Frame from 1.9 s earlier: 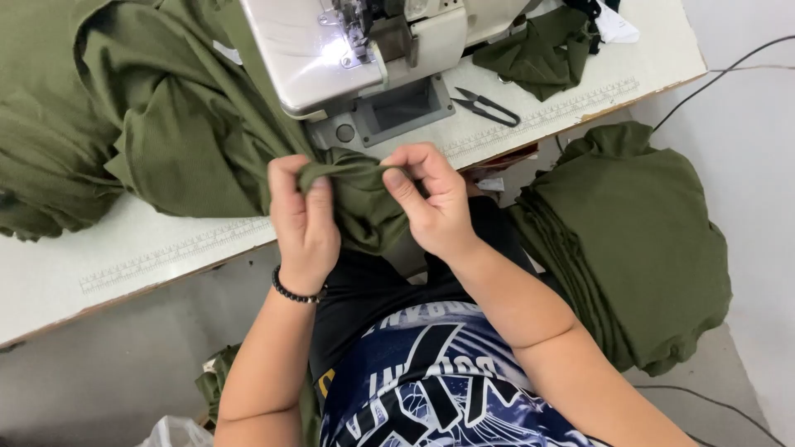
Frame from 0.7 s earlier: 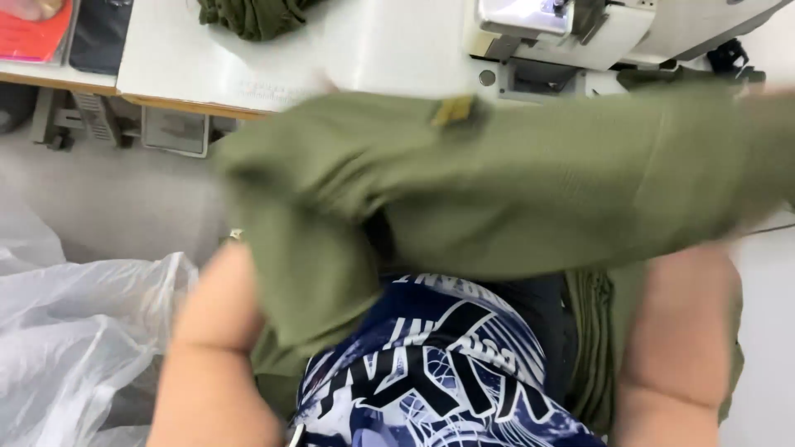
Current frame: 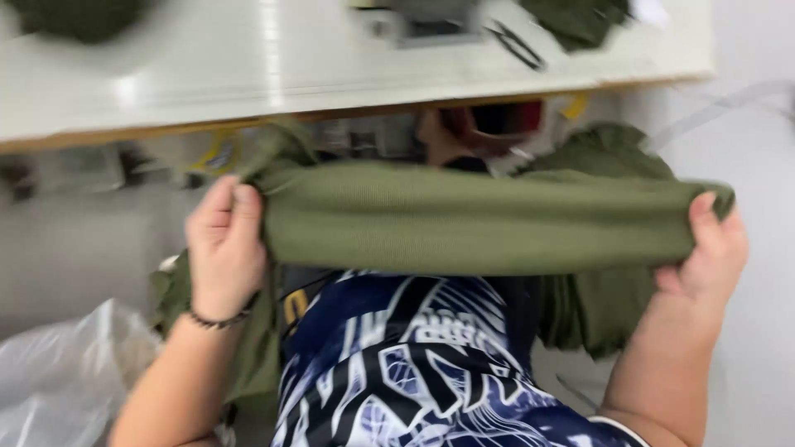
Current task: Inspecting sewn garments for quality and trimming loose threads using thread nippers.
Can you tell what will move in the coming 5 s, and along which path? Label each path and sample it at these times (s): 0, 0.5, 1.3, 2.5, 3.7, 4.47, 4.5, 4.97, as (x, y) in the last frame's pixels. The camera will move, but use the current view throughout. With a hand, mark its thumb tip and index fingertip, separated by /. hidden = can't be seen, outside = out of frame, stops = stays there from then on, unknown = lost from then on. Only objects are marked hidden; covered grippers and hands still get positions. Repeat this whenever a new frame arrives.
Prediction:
olive green T-shirt: (472, 221) outside (587, 209) stops
olive green T-shirt: hidden hidden (250, 279) (316, 206) (329, 211) (323, 204) (323, 203) (321, 194)
left hand: (248, 186)/(263, 204) (707, 113)/(673, 109) (258, 279)/(251, 285) (347, 226)/(292, 166) (326, 213)/(317, 191) (304, 195)/(322, 197) (304, 196)/(322, 198) (322, 210)/(324, 206)
right hand: (704, 194)/(698, 192) outside (459, 164)/(459, 142) (367, 244)/(381, 161) (364, 199)/(350, 194) (378, 178)/(365, 186) (378, 178)/(366, 187) (369, 205)/(365, 201)

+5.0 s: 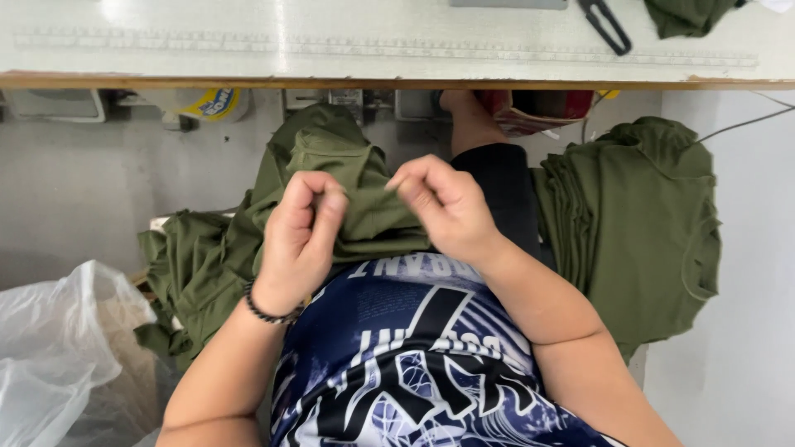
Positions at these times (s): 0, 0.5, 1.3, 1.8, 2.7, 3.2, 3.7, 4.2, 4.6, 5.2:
olive green T-shirt: (338, 180) (332, 183) (323, 176) stops
black thread nippers: (605, 24) (611, 19) (411, 180) (376, 208) (385, 226) (389, 221) (376, 217) (420, 189) (418, 201) (404, 215)
left hand: (337, 199)/(339, 195) (314, 218)/(302, 203) (330, 209)/(339, 207) (338, 210)/(342, 206) (341, 213)/(351, 214) (346, 213)/(352, 214) (354, 215)/(360, 218) (327, 216)/(336, 202) (362, 215)/(373, 214) (367, 207)/(378, 210)
right hand: (394, 199)/(389, 194) (595, 12)/outside (375, 188)/(374, 182) (385, 210)/(372, 195) (374, 223)/(360, 208) (374, 219)/(365, 214) (374, 225)/(371, 225) (386, 208)/(384, 198) (383, 201)/(382, 208) (400, 216)/(389, 203)

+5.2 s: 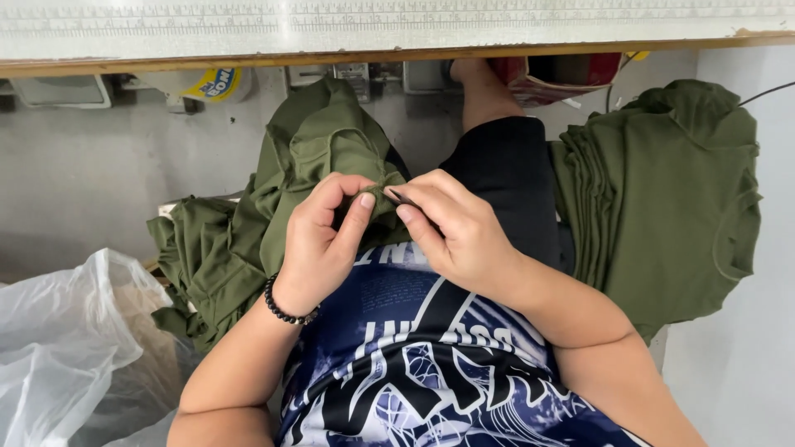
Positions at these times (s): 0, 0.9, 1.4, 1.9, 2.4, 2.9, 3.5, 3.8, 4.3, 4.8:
olive green T-shirt: (318, 156) (325, 153) (326, 156) (323, 156) (322, 158) (323, 165) (321, 167) (321, 166) stops
black thread nippers: (405, 202) (437, 181) (429, 193) (406, 191) (410, 160) (401, 177) (383, 189) (388, 186) (397, 169) (411, 154)
left hand: (366, 193)/(379, 196) (375, 198)/(381, 196) (391, 210)/(390, 200) (350, 199)/(368, 198) (387, 217)/(388, 200) (370, 229)/(374, 229) (380, 244)/(369, 241) (380, 244)/(377, 224) (369, 242)/(357, 242) (365, 250)/(356, 243)
right hand: (401, 204)/(389, 190) (436, 163)/(418, 184) (406, 203)/(406, 203) (395, 182)/(392, 186) (393, 185)/(393, 190) (384, 198)/(382, 204) (375, 208)/(377, 213) (380, 205)/(382, 210) (387, 193)/(381, 190) (400, 181)/(393, 178)

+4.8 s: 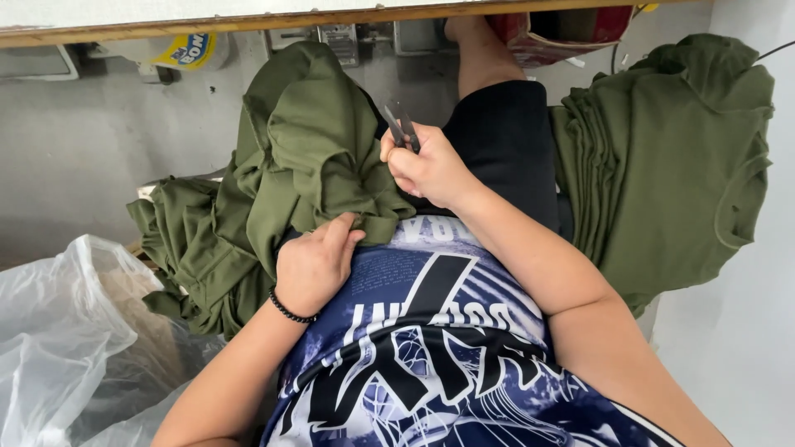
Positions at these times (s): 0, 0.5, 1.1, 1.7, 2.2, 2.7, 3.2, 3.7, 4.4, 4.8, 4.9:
black thread nippers: (402, 130) (408, 133) (436, 106) (393, 194) (372, 204) (372, 207) (382, 211) (410, 212) (417, 196) (395, 222) (392, 216)
left hand: (355, 234)/(346, 227) (348, 243)/(340, 248) (350, 240)/(347, 232) (357, 223)/(352, 214) (353, 206)/(353, 202) (354, 211)/(352, 202) (354, 210)/(355, 206) (370, 211)/(367, 207) (357, 217)/(357, 193) (359, 212)/(370, 215) (361, 215)/(367, 223)
right hand: (391, 159)/(382, 157) (397, 160)/(390, 159) (420, 137)/(412, 135) (363, 218)/(365, 207) (379, 208)/(363, 193) (373, 210)/(359, 197) (373, 207)/(361, 202) (407, 159)/(401, 193) (390, 201)/(386, 202) (372, 213)/(369, 221) (370, 217)/(369, 225)

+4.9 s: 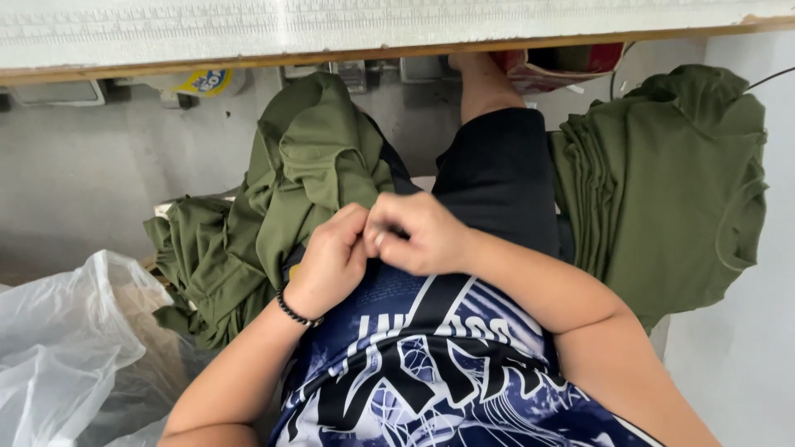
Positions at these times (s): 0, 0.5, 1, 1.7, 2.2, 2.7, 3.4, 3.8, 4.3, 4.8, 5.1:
black thread nippers: (393, 230) (414, 168) (406, 192) (397, 178) (471, 101) (397, 199) (403, 204) (446, 141) (425, 178) (433, 178) (435, 175)
left hand: (364, 230)/(370, 237) (371, 226)/(372, 223) (386, 224)/(391, 228) (379, 244)/(369, 238) (362, 246)/(356, 238) (350, 229)/(348, 227) (367, 230)/(366, 223) (370, 232)/(368, 227) (356, 218)/(363, 216) (354, 219)/(362, 216) (364, 228)/(364, 213)
right hand: (372, 231)/(371, 238) (391, 182)/(381, 183) (382, 195)/(376, 198) (382, 200)/(374, 197) (436, 131)/(433, 133) (364, 215)/(372, 217) (365, 204)/(371, 212) (404, 163)/(415, 171) (383, 195)/(409, 196) (391, 186)/(412, 192) (378, 205)/(415, 197)

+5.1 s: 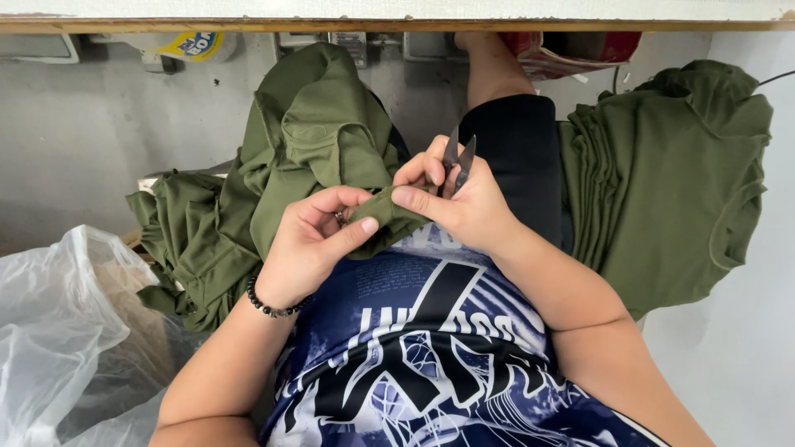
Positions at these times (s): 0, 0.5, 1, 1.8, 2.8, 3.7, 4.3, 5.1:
black thread nippers: (456, 165) (406, 199) (407, 207) (401, 209) (412, 201) (396, 207) (396, 205) (408, 210)
left hand: (376, 217)/(377, 201) (379, 219)/(379, 200) (377, 214)/(376, 191) (382, 217)/(381, 197) (371, 206)/(370, 200) (363, 201)/(374, 199) (361, 201)/(372, 201) (355, 203)/(365, 209)
right hand: (393, 194)/(433, 187) (412, 198)/(400, 182) (404, 213)/(391, 191) (401, 216)/(391, 194) (411, 184)/(401, 210) (394, 214)/(385, 198) (394, 208)/(383, 200) (391, 204)/(386, 212)

